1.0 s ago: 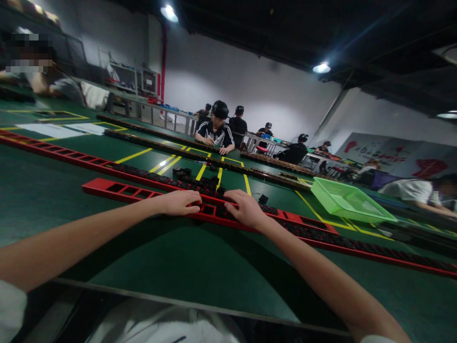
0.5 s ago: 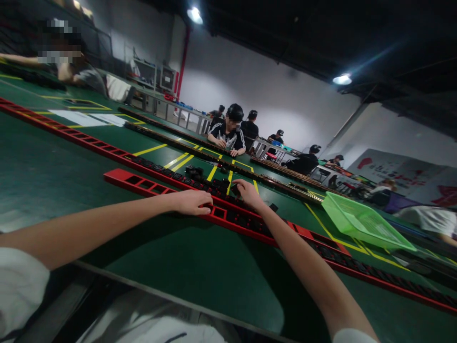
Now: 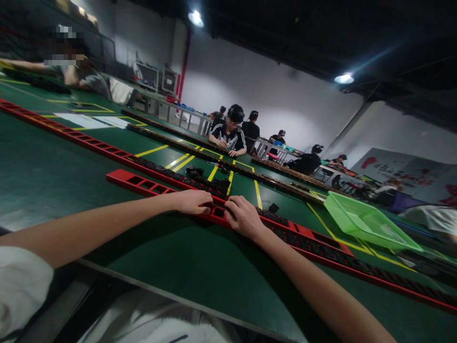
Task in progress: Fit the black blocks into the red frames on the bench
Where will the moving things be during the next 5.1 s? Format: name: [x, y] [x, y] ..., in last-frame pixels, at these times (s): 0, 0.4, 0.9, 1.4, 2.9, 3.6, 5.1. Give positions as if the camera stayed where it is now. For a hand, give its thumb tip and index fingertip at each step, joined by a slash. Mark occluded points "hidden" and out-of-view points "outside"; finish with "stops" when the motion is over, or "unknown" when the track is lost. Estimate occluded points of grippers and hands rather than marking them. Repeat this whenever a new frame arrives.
black block: [232, 199] [227, 209] [221, 210] [217, 210] [213, 210] stops
right hand: [226, 213]/[222, 207] [225, 216]/[222, 204] [223, 218]/[217, 203] [222, 217]/[216, 209] [221, 218]/[213, 212] [221, 218]/[213, 212] [220, 218]/[215, 215]

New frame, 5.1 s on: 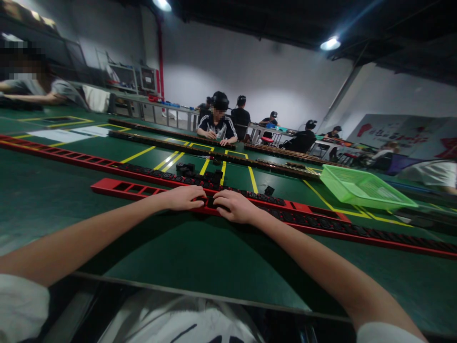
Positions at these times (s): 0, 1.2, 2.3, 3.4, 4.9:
black block: hidden hidden [219, 185] [201, 195] [196, 200]
left hand: [205, 203]/[205, 202] [206, 203]/[209, 200] [207, 213]/[218, 198] [201, 201]/[202, 197] [197, 213]/[202, 200]
right hand: [217, 209]/[212, 207] [226, 175]/[214, 169] [219, 191]/[214, 180] [208, 202]/[201, 200] [205, 207]/[202, 203]

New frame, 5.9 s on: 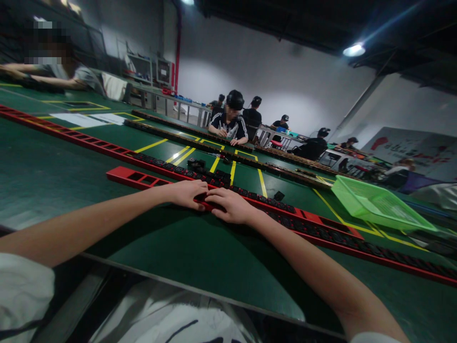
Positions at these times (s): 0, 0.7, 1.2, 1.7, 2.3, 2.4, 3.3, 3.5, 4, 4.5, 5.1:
black block: hidden hidden hidden hidden hidden hidden [226, 160] [224, 161] [235, 156] [202, 187] [200, 190]
left hand: [204, 209]/[208, 199] [204, 209]/[206, 199] [204, 209]/[208, 199] [204, 209]/[208, 199] [204, 209]/[207, 200] [204, 209]/[207, 198] [208, 209]/[210, 195] [207, 214]/[208, 200] [213, 185]/[213, 177] [203, 193]/[211, 183] [201, 198]/[207, 189]
right hand: [213, 211]/[204, 203] [213, 207]/[211, 207] [214, 207]/[211, 207] [212, 209]/[205, 205] [212, 209]/[206, 205] [212, 205]/[206, 201] [226, 166]/[227, 158] [223, 167]/[224, 162] [229, 167]/[227, 155] [208, 191]/[204, 181] [205, 197]/[202, 189]

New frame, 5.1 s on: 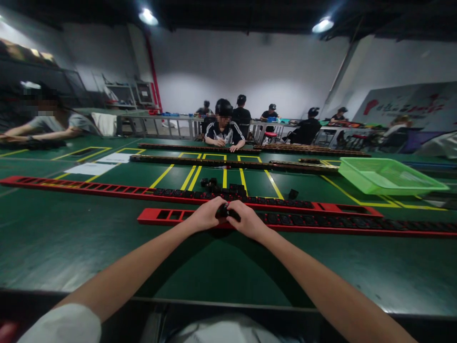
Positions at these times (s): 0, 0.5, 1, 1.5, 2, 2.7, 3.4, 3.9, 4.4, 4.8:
left hand: [225, 218]/[228, 208] [227, 222]/[224, 213] [229, 221]/[223, 214] [230, 221]/[225, 214] [230, 221]/[226, 213] [229, 227]/[225, 215] stops

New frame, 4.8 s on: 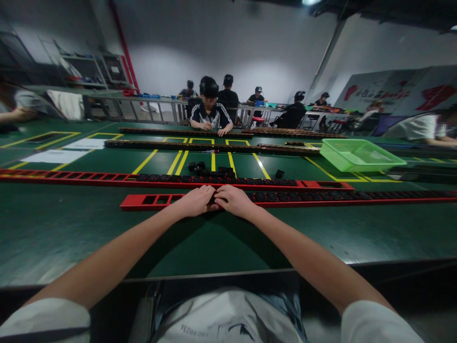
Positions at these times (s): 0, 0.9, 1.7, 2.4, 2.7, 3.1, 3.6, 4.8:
black block: hidden hidden hidden [217, 165] [216, 162] [196, 193] stops
left hand: [219, 206]/[214, 199] [220, 207]/[215, 195] [219, 208]/[219, 192] [212, 208]/[220, 192] [211, 206]/[208, 190] [198, 203]/[199, 192] [198, 203]/[198, 197] [198, 203]/[200, 196]
right hand: [216, 200]/[213, 201] [228, 171]/[224, 167] [216, 168]/[217, 167] [214, 170]/[216, 168] [214, 166]/[212, 164] [204, 197]/[203, 196] [204, 203]/[202, 203] [204, 203]/[200, 199]

